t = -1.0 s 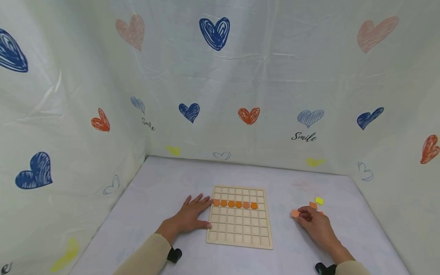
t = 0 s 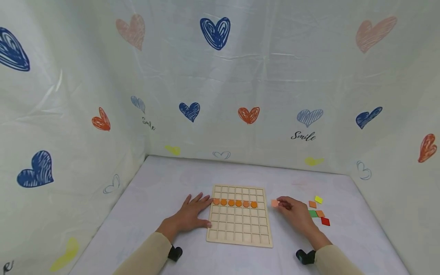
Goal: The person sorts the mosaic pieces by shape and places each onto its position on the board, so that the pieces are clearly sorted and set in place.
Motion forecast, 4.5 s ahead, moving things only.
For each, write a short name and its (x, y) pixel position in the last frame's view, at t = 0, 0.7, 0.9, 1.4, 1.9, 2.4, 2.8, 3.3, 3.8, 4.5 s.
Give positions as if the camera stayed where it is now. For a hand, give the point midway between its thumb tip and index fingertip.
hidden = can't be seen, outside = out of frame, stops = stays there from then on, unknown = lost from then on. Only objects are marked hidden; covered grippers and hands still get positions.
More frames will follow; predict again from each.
orange square tile: (275, 203) (245, 202) (239, 202) (225, 205) (216, 208) stops
right hand: (277, 206) (245, 204) (239, 205) (224, 208) (216, 211) (215, 211) (215, 211) (215, 211) (216, 209) (233, 201)

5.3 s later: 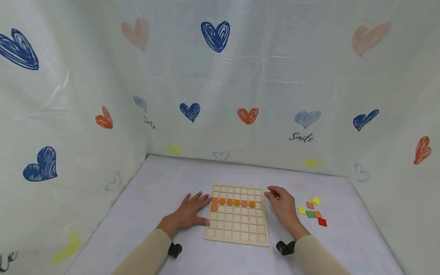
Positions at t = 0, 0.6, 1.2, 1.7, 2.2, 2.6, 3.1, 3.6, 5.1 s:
red square tile: (322, 222) (322, 222) (322, 222) (323, 221) (322, 222) (322, 222) (322, 222) (321, 220) (313, 208)
right hand: (266, 192) (305, 202) (324, 219) (324, 225) (323, 224) (325, 225) (325, 226) (326, 224) (317, 212)

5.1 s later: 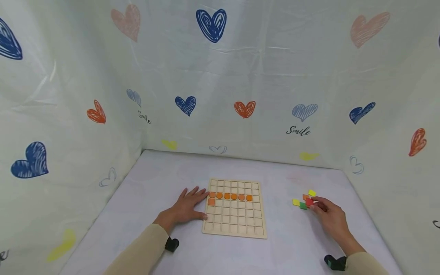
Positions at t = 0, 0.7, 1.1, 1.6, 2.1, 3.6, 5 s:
red square tile: (309, 202) (292, 195) (272, 192) (248, 192) (235, 195) (220, 202) (219, 202)
right hand: (313, 206) (293, 197) (273, 194) (249, 194) (234, 196) (218, 204) (218, 205)

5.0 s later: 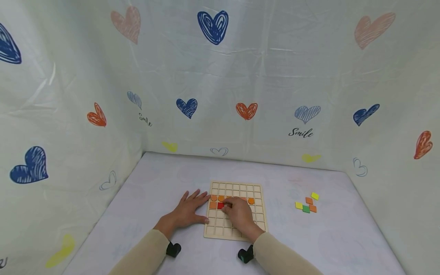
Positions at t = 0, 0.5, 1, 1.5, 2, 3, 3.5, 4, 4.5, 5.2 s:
yellow square tile: (299, 205) (299, 205) (299, 205) (299, 205) (299, 206) (299, 206) (288, 210) (288, 210) (288, 203) (283, 198)
right hand: (220, 208) (223, 207) (233, 201) (263, 196) (289, 197) (300, 210) (289, 214) (290, 215) (291, 207) (286, 202)

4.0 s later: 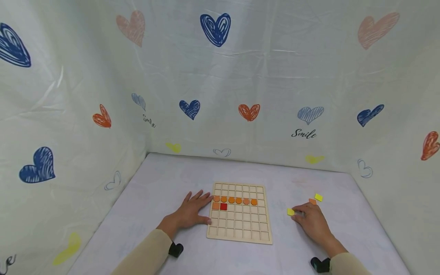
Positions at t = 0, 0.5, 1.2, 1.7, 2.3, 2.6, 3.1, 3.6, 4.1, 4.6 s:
yellow square tile: (291, 212) (291, 204) (286, 200) (276, 196) (259, 194) (251, 195) (242, 198) (236, 201) (233, 205) (231, 206)
right hand: (293, 216) (294, 209) (289, 203) (278, 199) (260, 199) (251, 199) (242, 202) (236, 205) (232, 208) (232, 209)

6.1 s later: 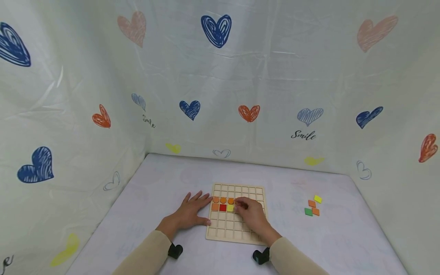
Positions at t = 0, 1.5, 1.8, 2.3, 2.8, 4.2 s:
green square tile: (309, 212) (309, 212) (309, 212) (308, 212) (300, 212) (288, 204)
right hand: (232, 207) (295, 204) (308, 211) (311, 215) (301, 214) (291, 207)

